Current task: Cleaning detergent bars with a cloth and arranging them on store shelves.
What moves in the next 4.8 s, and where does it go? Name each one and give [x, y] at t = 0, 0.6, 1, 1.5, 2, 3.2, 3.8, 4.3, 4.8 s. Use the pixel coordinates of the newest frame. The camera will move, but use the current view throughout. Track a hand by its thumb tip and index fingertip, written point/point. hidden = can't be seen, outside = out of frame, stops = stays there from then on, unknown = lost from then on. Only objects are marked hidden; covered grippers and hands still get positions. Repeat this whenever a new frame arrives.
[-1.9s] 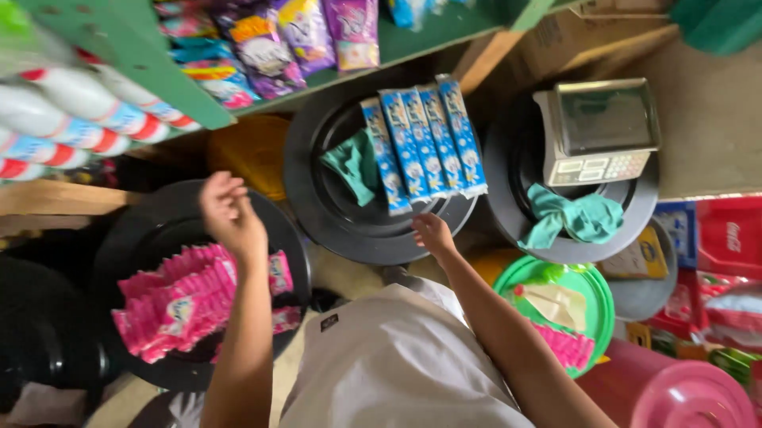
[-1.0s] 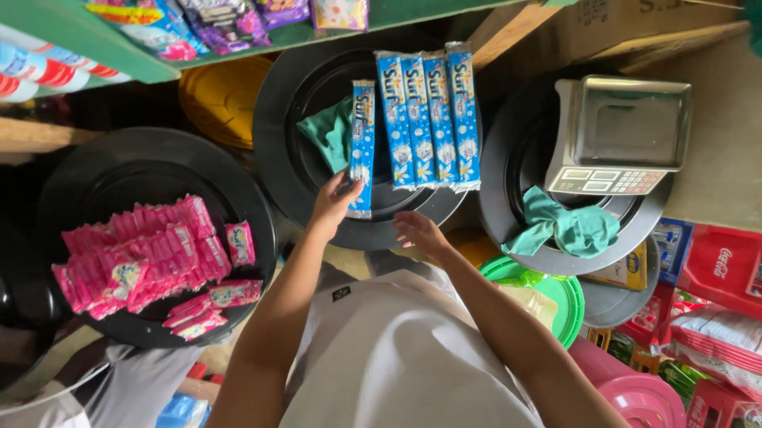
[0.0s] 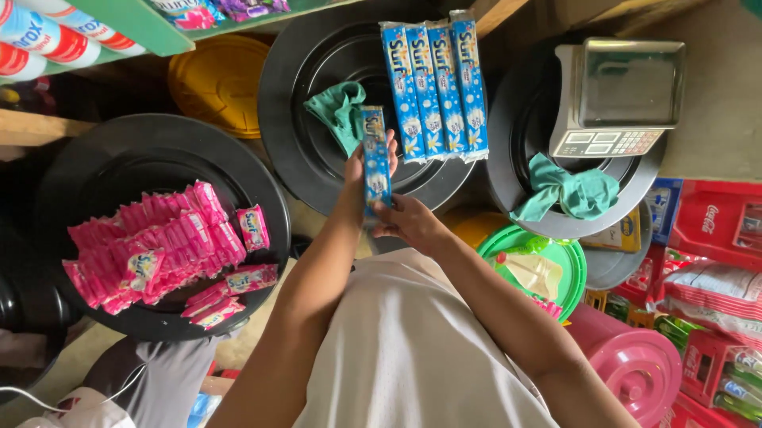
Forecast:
blue Surf detergent bar: [376, 164] [297, 192] [227, 232] [184, 251] [197, 245] [254, 209] [217, 249] [195, 249] [209, 242]
small teal cleaning cloth: [338, 112] [338, 112] [338, 112] [339, 103] [283, 178] [152, 203] [283, 140] [294, 145] [179, 147]
left hand: [366, 139]/[391, 133] [282, 158]/[306, 142] [203, 194]/[225, 165] [149, 224]/[165, 190] [152, 219]/[167, 180] [160, 165]/[183, 137] [171, 215]/[201, 171] [155, 220]/[185, 180] [161, 194]/[177, 188]
right hand: [380, 200]/[371, 208] [308, 251]/[310, 246] [242, 284]/[247, 275] [315, 147]/[318, 112] [277, 202]/[271, 185] [84, 229]/[87, 193] [259, 118]/[250, 156] [276, 118]/[253, 137] [158, 144]/[141, 112]

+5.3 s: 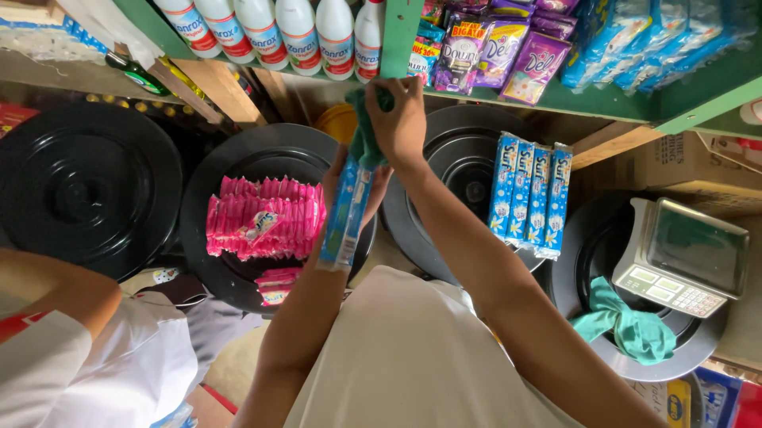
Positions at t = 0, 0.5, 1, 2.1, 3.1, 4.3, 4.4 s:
blue Surf detergent bar: [355, 190] [348, 146] [335, 159] [379, 184] outside outside outside
small teal cleaning cloth: [368, 121] [350, 181] [414, 199] [430, 190] stops
left hand: [342, 146]/[366, 135] [310, 123]/[369, 104] [319, 118]/[348, 104] [364, 190]/[350, 168] outside outside outside
right hand: [371, 89]/[380, 85] [323, 189]/[322, 177] [407, 204]/[426, 167] [409, 214]/[431, 226] outside outside outside

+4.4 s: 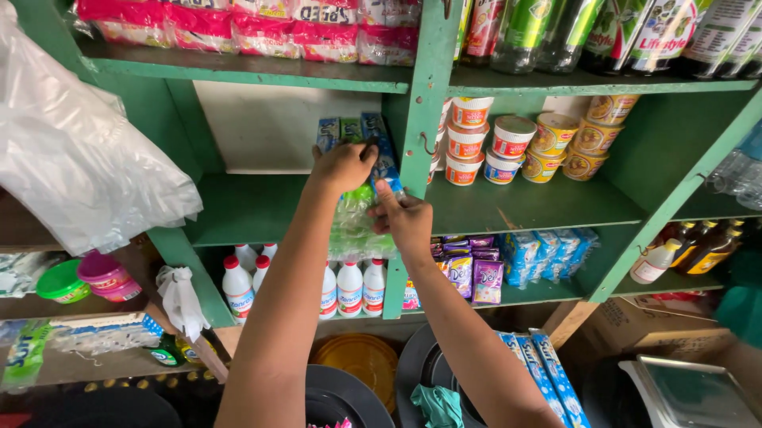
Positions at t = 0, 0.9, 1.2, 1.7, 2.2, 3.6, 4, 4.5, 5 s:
blue Surf detergent bar: [511, 346] [511, 346] [511, 346] [550, 359] [560, 380] [374, 366] [421, 388] outside outside
small teal cleaning cloth: [438, 405] [438, 405] [438, 405] [438, 405] [438, 405] outside [420, 410] outside outside
left hand: [374, 149]/[371, 151] [376, 225]/[381, 219] [470, 368]/[479, 357] outside/[505, 416] outside [365, 417]/[390, 406] [400, 423]/[426, 417] outside outside
right hand: [381, 184]/[379, 210] outside outside outside outside outside [428, 409]/[433, 395] outside outside

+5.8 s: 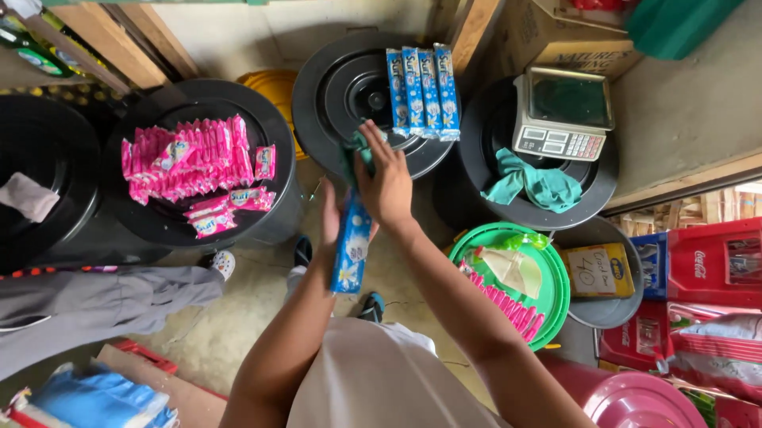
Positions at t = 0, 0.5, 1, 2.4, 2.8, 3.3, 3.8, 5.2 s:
blue Surf detergent bar: [355, 220] [358, 228] [384, 208] [243, 91] [235, 78] outside outside outside
small teal cleaning cloth: [357, 155] [361, 179] [448, 180] [316, 42] [345, 90] stops
left hand: [321, 178]/[368, 165] [322, 195]/[372, 185] [381, 185]/[390, 159] [234, 59]/[277, 50] [230, 49]/[216, 35] outside outside outside
right hand: [359, 157]/[364, 127] [364, 193]/[368, 154] [463, 175]/[450, 160] [308, 25]/[313, 13] [287, 92]/[282, 108] [220, 55]/[212, 54] outside outside

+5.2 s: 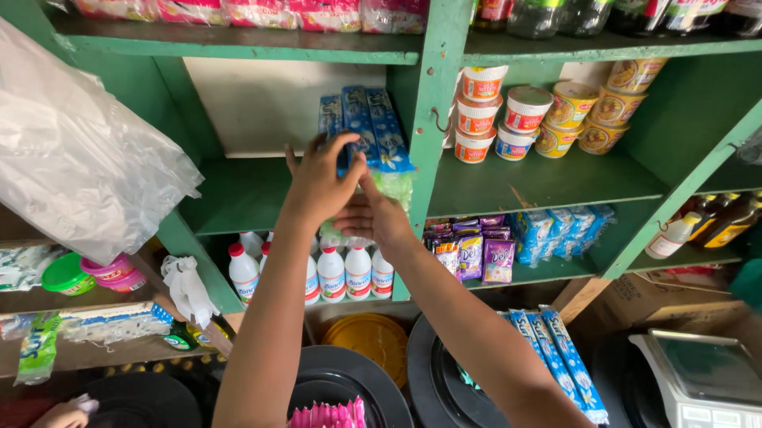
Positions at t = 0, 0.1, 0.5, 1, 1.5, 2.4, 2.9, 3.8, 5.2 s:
blue Surf detergent bar: [358, 126] [359, 126] [361, 130] [370, 131] [377, 156] [324, 302] [344, 307] [350, 207] [357, 158]
left hand: [362, 158]/[354, 137] [364, 157]/[355, 138] [363, 158]/[357, 142] [379, 173]/[379, 148] [368, 168]/[369, 166] outside outside [354, 284]/[351, 263] [365, 161]/[340, 140]
right hand: [368, 172]/[343, 201] [368, 173]/[344, 207] [359, 234]/[346, 253] outside outside [350, 244]/[311, 250] [347, 288]/[326, 285] [375, 192]/[337, 205] outside

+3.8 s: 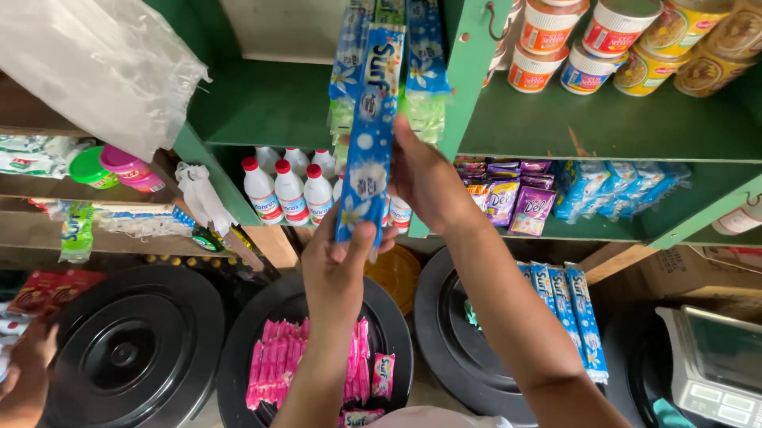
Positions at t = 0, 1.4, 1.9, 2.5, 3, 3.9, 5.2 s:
blue Surf detergent bar: [371, 133] [390, 71] hidden hidden hidden hidden hidden
blue Surf detergent bar: [524, 276] [524, 276] [524, 276] [510, 283] [514, 315] [395, 331] [505, 309]
small teal cleaning cloth: [472, 314] [472, 314] [472, 314] [472, 314] [472, 314] [478, 287] [487, 329]
left hand: [365, 224]/[368, 198] [399, 75]/[371, 46] [423, 161]/[397, 139] [517, 316]/[497, 302] [504, 353]/[497, 343] [383, 326]/[406, 321] [479, 303]/[506, 303]
right hand: [402, 117]/[359, 129] [544, 402]/[538, 403] [558, 397]/[551, 398] outside [574, 426]/[554, 412] [455, 290]/[457, 273] [498, 314]/[503, 303]

